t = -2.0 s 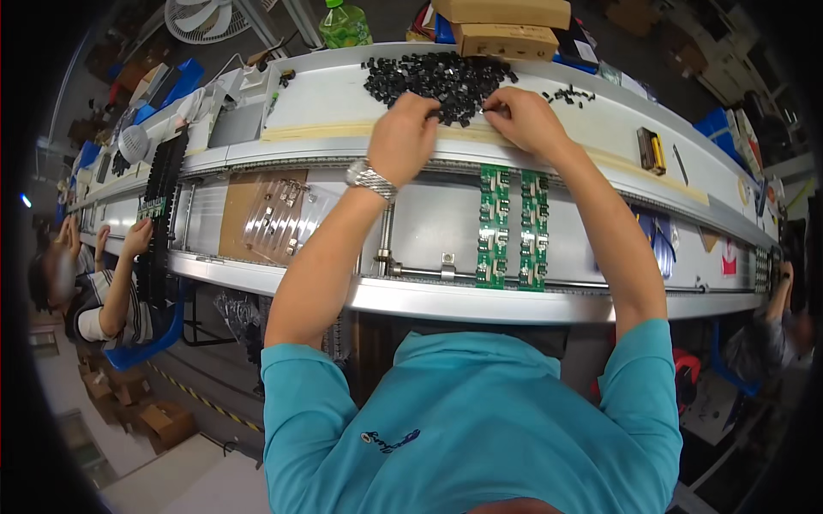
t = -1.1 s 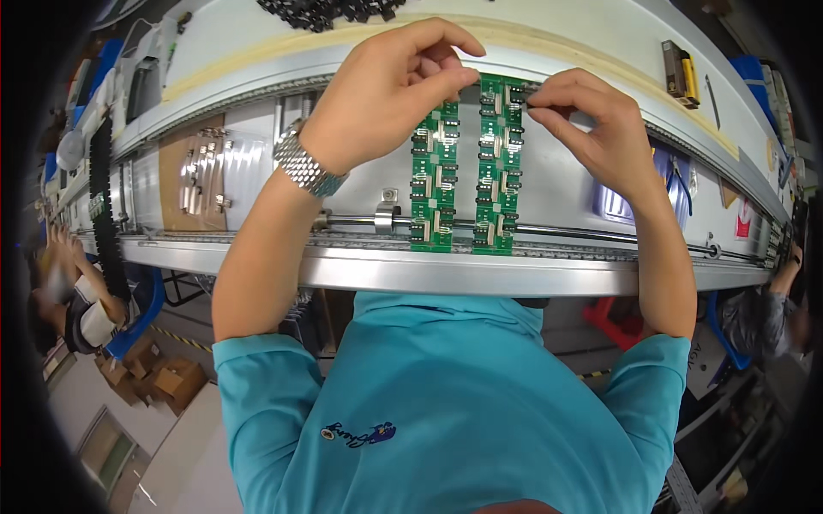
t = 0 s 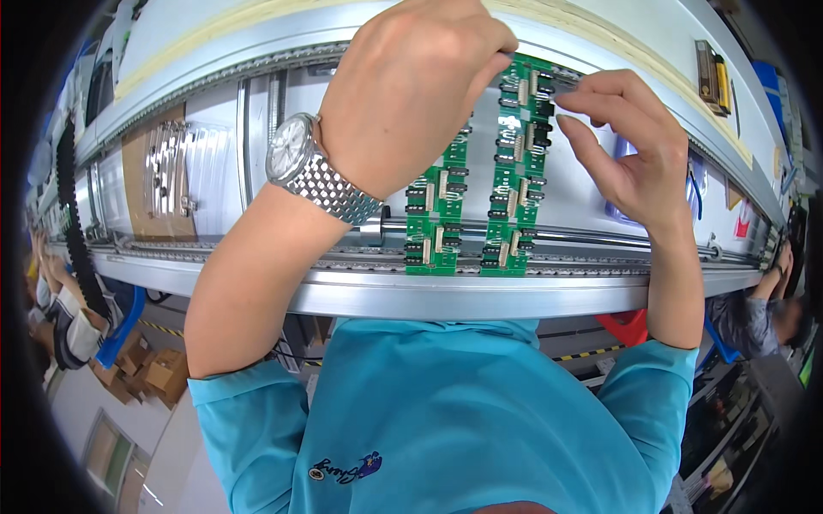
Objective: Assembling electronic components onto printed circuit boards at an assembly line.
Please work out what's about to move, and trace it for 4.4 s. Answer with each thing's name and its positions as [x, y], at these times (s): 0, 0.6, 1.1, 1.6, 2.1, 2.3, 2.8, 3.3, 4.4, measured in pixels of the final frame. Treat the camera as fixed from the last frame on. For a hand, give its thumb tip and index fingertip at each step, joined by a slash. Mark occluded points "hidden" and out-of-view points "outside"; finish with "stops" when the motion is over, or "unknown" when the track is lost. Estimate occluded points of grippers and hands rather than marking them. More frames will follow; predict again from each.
small black component: hidden hidden hidden outside [607, 115] [594, 128] [585, 120] [588, 131] [545, 129]
small black component: hidden hidden hidden outside [491, 9] [510, 54] hidden hidden hidden
left hand: [505, 59]/[511, 52] [514, 66]/[517, 60] [460, 5]/outside outside [495, 38]/[503, 17] [504, 74]/[510, 66] [499, 116]/[513, 102] [535, 120]/[547, 126] outside
right hand: [572, 125]/[565, 112] [585, 116]/[584, 108] [576, 84]/[576, 72] outside [605, 135]/[597, 116] [605, 144]/[598, 122] [590, 132]/[580, 116] [582, 140]/[587, 126] [563, 157]/[559, 141]

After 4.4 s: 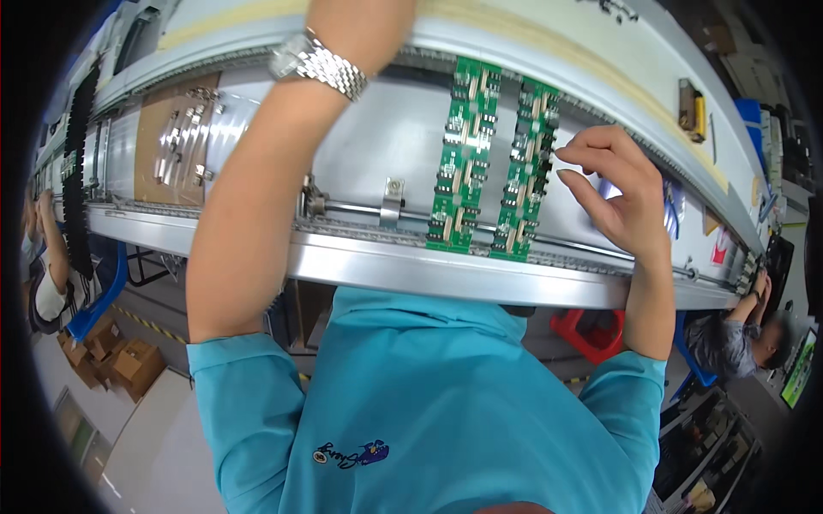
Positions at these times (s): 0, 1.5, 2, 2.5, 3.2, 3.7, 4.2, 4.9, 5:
small black component: hidden [613, 163] [555, 204] [537, 211] [551, 167] [551, 167] [551, 167] hidden hidden
small black component: hidden [544, 84] [569, 115] hidden hidden hidden hidden hidden hidden
left hand: [383, 9]/[378, 8] [540, 101]/[555, 81] [566, 134]/[570, 129] [536, 126]/[543, 126] [532, 151]/[532, 142] [483, 173]/[505, 167] [487, 173]/[495, 168] outside outside
right hand: [561, 168]/[558, 153] [609, 173]/[612, 153] [558, 218]/[556, 201] [554, 228]/[549, 218] [563, 216]/[562, 206] [573, 193]/[578, 191] [571, 198]/[574, 192] outside outside

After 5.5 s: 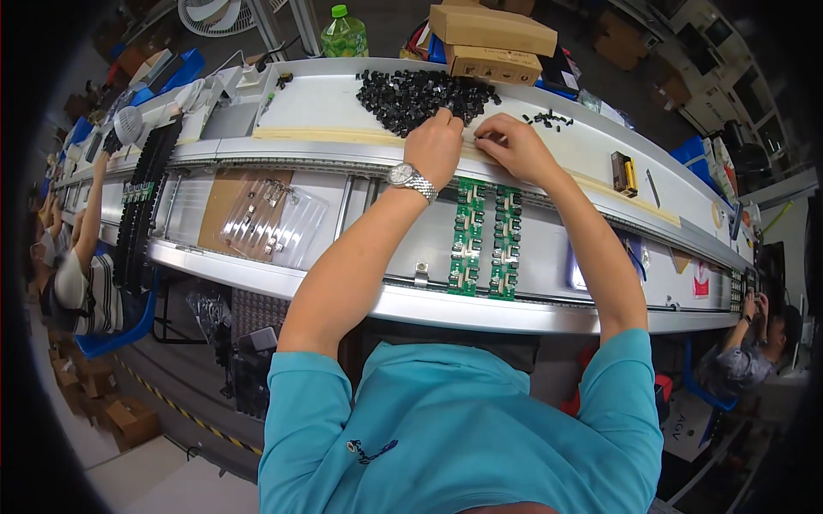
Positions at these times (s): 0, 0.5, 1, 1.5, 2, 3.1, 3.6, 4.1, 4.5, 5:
small black component: [496, 188] [541, 270] [521, 294] [509, 296] [505, 294] [517, 293] [518, 293] [520, 292] [521, 293] hidden
left hand: [457, 133]/[455, 131] [465, 136]/[460, 135] [476, 155]/[473, 156] [484, 201]/[484, 198] [488, 269]/[497, 261] [431, 155]/[426, 153] unknown
right hand: [484, 144]/[480, 139] [543, 279]/[538, 265] [530, 309]/[526, 300] [517, 306]/[514, 297] [515, 306]/[513, 298] [525, 306]/[523, 297] [525, 302]/[524, 298] [527, 301]/[526, 297] [528, 304]/[524, 298] [532, 240]/[528, 228]

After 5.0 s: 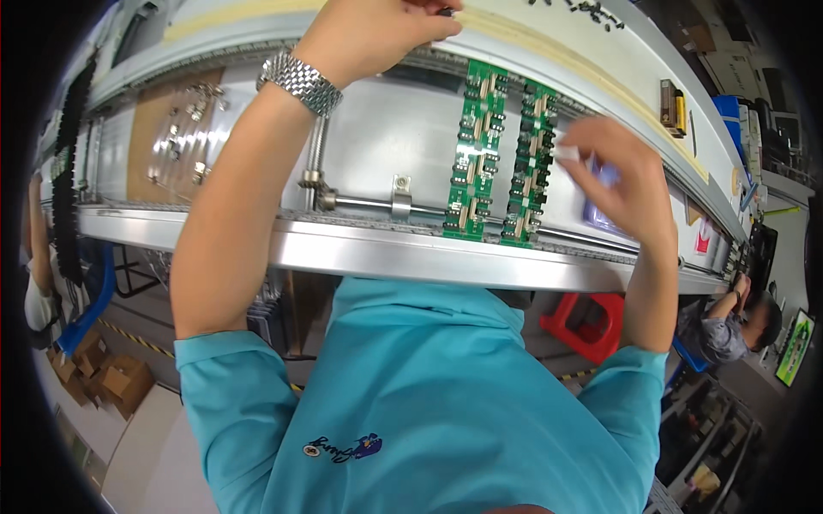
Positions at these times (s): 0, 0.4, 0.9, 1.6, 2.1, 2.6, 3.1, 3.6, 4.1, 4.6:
small black component: [445, 13] outside [469, 44] [474, 68] [475, 70] [475, 68] hidden hidden hidden hidden
small black component: hidden outside [505, 28] [599, 96] [604, 82] [595, 84] [530, 103] [510, 101] [511, 103] hidden
left hand: [439, 37]/[445, 33] outside [457, 48]/[465, 40] [462, 70]/[472, 66] [462, 71]/[472, 67] [466, 67]/[470, 63] [386, 14]/[373, 15] outside outside outside
right hand: [568, 165]/[566, 148] [444, 6]/outside [472, 9]/[467, 4] [606, 96]/[585, 82] [609, 79]/[607, 72] [603, 83]/[596, 73] [543, 118]/[535, 104] [526, 113]/[520, 102] [526, 113]/[518, 103] [524, 65]/[519, 52]

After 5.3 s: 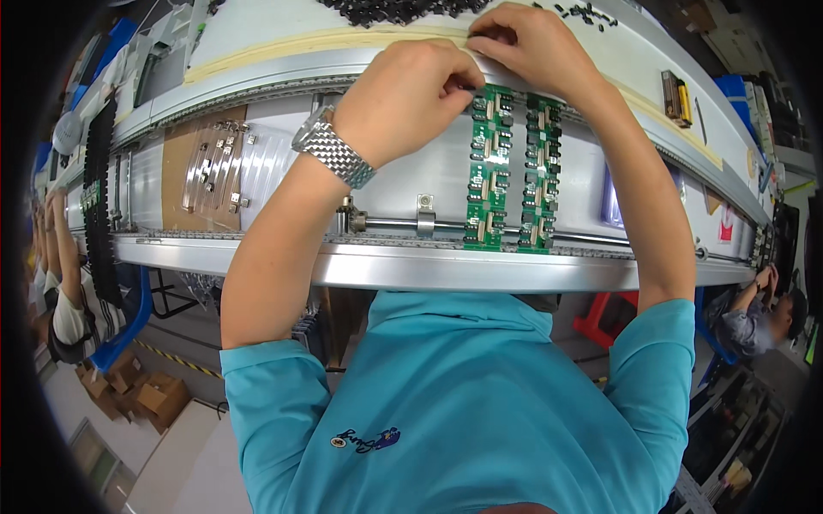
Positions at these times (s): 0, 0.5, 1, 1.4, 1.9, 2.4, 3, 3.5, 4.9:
small black component: [471, 90] [473, 119] [478, 127] hidden hidden hidden hidden hidden hidden
small black component: hidden hidden hidden [562, 118] [512, 162] [520, 155] hidden hidden hidden
small black component: hidden hidden hidden hidden hidden hidden hidden [541, 117] [506, 199]
left hand: [456, 87]/[465, 80] [463, 122]/[473, 116] [475, 131]/[485, 125] [429, 75]/[429, 64] [464, 35]/[461, 28] [446, 49]/[446, 51] [411, 45]/[418, 41] [488, 132]/[503, 123] [451, 178]/[467, 168]
right hand: [482, 45]/[477, 35] [522, 58]/[512, 50] [595, 109]/[591, 94] [568, 127]/[560, 111] [529, 171]/[520, 162] [534, 167]/[525, 157] [489, 20]/[487, 6] [550, 130]/[540, 111] [527, 206]/[519, 196]

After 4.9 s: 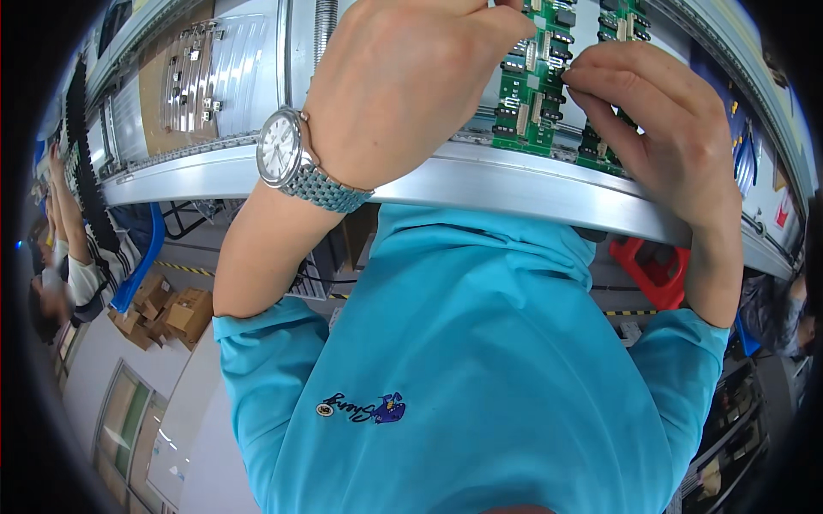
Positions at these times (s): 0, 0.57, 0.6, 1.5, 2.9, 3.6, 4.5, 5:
green circuit board strip: [535, 71] [535, 71] [535, 71] [535, 71] [535, 71] [535, 71] [539, 35] [632, 74]
green circuit board strip: [615, 32] [615, 32] [615, 32] [615, 32] [615, 32] [615, 32] [615, 32] [651, 89]
left hand: [473, 40]/[500, 27] outside outside outside [467, 78]/[478, 58] [492, 96]/[506, 79] [501, 33]/[497, 34] [609, 70]/[598, 69]
right hand: [593, 98]/[583, 80] [587, 106]/[577, 85] [585, 109]/[577, 87] outside [571, 154]/[566, 141] [591, 181]/[597, 171] [570, 206]/[581, 204] [568, 243]/[579, 246]

